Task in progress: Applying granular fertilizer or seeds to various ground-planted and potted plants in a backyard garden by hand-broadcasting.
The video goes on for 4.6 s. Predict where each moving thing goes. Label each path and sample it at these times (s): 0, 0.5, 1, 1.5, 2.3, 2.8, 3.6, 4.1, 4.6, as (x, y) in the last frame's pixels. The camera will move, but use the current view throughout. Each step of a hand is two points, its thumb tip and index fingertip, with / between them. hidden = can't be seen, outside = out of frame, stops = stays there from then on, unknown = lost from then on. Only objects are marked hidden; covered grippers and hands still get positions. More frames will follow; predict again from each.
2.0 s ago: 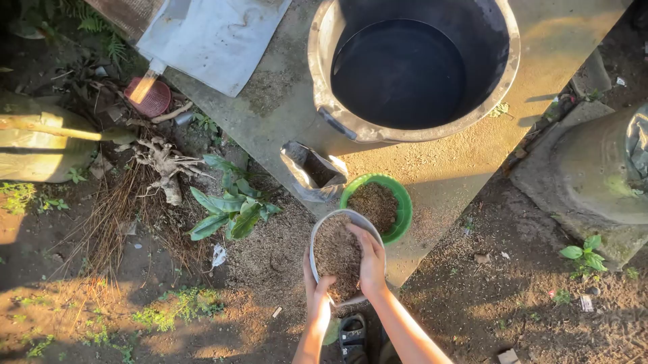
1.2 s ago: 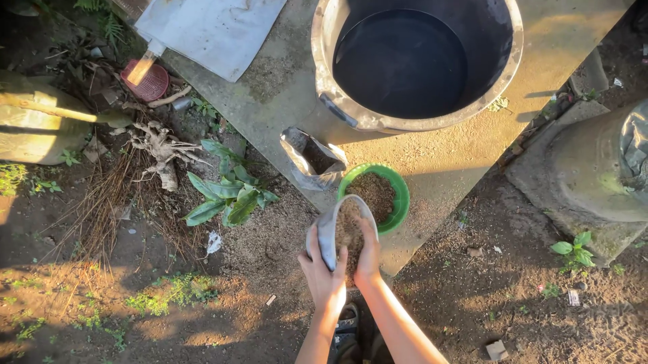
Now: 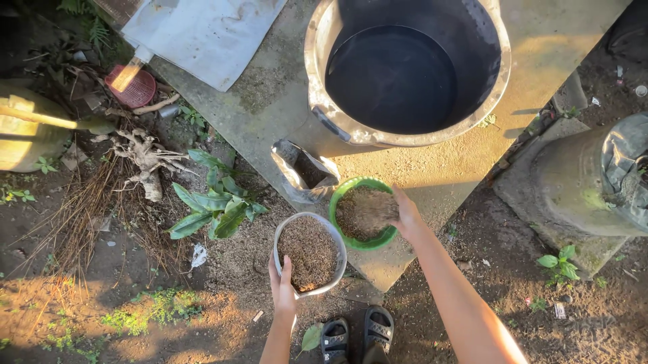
white plastic tub of granules: (310, 254) (330, 250) (332, 255) (329, 256) (344, 252) (309, 255) (372, 223) (443, 204) (439, 193)
left hand: (287, 257)/(272, 249) (305, 250)/(296, 234) (304, 256)/(299, 234) (303, 249)/(294, 234) (320, 244)/(309, 230) (288, 254)/(273, 247) (347, 230)/(332, 223) (417, 223)/(389, 209) (361, 238)/(360, 234)
right hand: (393, 185)/(387, 192) (335, 212)/(324, 211) (336, 223)/(322, 223) (312, 246)/(305, 231) (325, 234)/(330, 226) (379, 190)/(385, 191) (398, 217)/(404, 209) (449, 229)/(445, 227) (418, 227)/(413, 230)

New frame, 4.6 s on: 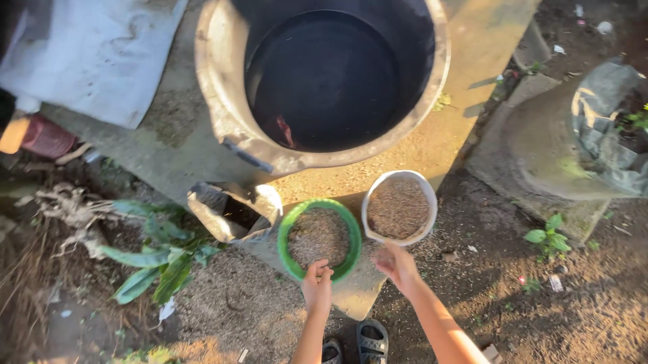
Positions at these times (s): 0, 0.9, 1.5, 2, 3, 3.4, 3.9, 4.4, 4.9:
green plastic bowl of granules: (319, 241) (327, 317) outside outside hidden outside hidden hidden outside
left hand: (328, 268)/(327, 261) (288, 349)/(277, 328) outside outside unknown
right hand: (387, 243)/(385, 244) (378, 337)/(374, 324) unknown

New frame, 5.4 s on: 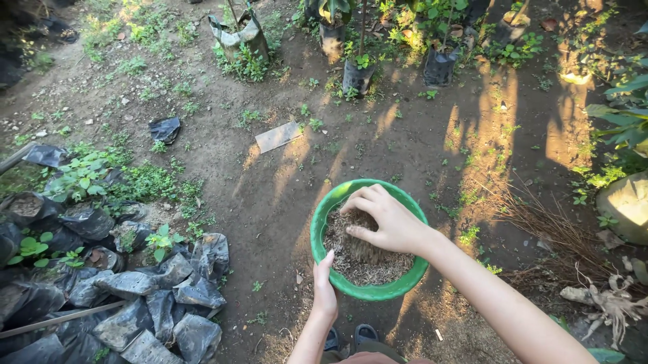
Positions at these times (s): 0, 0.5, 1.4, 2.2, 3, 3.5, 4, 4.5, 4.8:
green plastic bowl of granules: (370, 240) (365, 242) (338, 247) (352, 195) (344, 209) (350, 178) (346, 240) (352, 209) (352, 263)
left hand: (328, 255)/(329, 246) (317, 254)/(317, 244) (285, 236)/(292, 232) (298, 196)/(298, 207) (294, 208)/(291, 218) (294, 185)/(292, 194) (305, 240)/(304, 246) (306, 209)/(302, 216) (316, 268)/(311, 269)
right hand: (348, 233)/(347, 215) (350, 262)/(347, 250) (381, 232)/(379, 222) (405, 205)/(413, 187) (393, 218)/(400, 199) (405, 190)/(414, 170) (386, 239)/(388, 227) (401, 215)/(404, 198) (391, 265)/(395, 251)

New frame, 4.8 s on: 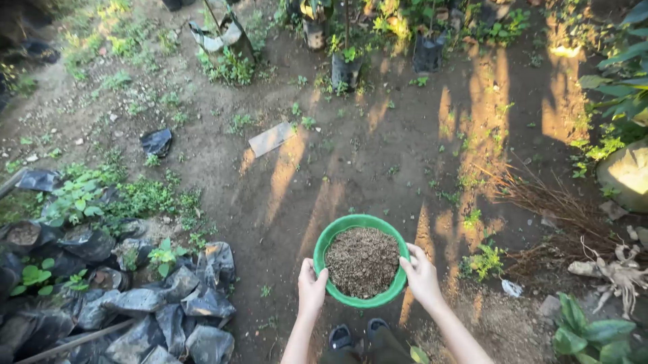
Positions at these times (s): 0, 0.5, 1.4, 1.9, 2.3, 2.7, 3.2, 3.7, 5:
green plastic bowl of granules: (361, 260) (378, 246) (374, 247) (373, 243) (367, 240) (362, 237) (358, 230) (359, 221) (365, 146)
left hand: (325, 269)/(321, 271) (335, 256)/(330, 253) (334, 261)/(327, 258) (332, 257)/(325, 255) (328, 256)/(319, 255) (321, 254)/(313, 253) (318, 235)/(315, 236) (316, 225)/(314, 225) (310, 169)/(303, 168)
right hand: (401, 259)/(404, 244) (357, 276)/(349, 262) (379, 230)/(370, 217) (376, 219)/(373, 210) (369, 222)/(371, 215) (377, 213)/(383, 203) (399, 221)/(396, 210) (405, 217)/(408, 197) (432, 147)/(433, 129)

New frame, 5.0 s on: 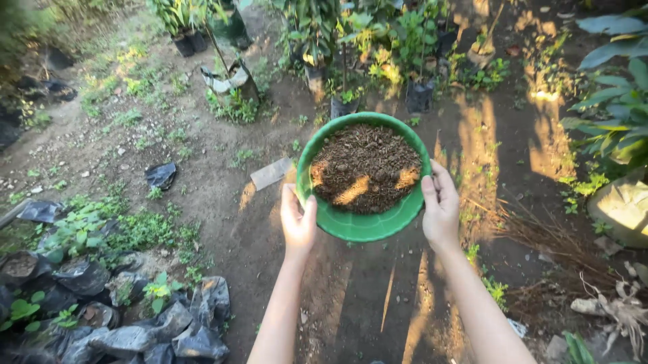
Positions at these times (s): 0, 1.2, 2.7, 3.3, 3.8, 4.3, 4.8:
green plastic bowl of granules: (363, 177) (361, 270) (370, 232) (374, 201) (371, 251) (370, 244) (370, 195)
left hand: (313, 199)/(307, 198) (323, 276)/(319, 274) (328, 249)/(324, 243) (330, 230)/(322, 225) (335, 261)/(332, 257) (332, 256)/(329, 251) (326, 218)/(320, 211)
right hand: (425, 178)/(425, 162) (405, 265)/(404, 255) (420, 237)/(421, 218) (430, 215)/(434, 194) (411, 252)/(412, 237) (411, 244)/(412, 227) (424, 202)/(429, 181)

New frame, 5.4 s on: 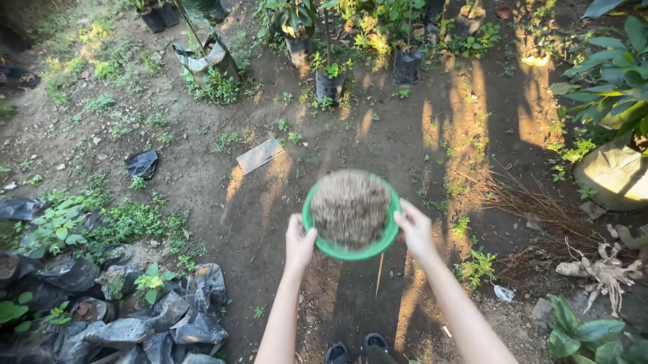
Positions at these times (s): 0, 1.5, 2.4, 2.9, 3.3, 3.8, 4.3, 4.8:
green plastic bowl of granules: (351, 215) (357, 236) (368, 218) (331, 199) (272, 153) (223, 128) (180, 80) (141, 65)
left hand: (314, 230)/(310, 224) (323, 256)/(317, 249) (333, 230)/(320, 216) (295, 207)/(296, 202) (235, 165)/(243, 164) (190, 143)/(198, 142) (151, 94)/(156, 98) (113, 74)/(117, 79)
right hand: (395, 215)/(395, 199) (401, 237)/(401, 219) (421, 212)/(416, 194) (365, 177)/(363, 163) (280, 124)/(281, 117) (220, 93)/(222, 89) (169, 46)/(166, 45) (132, 41)/(137, 40)

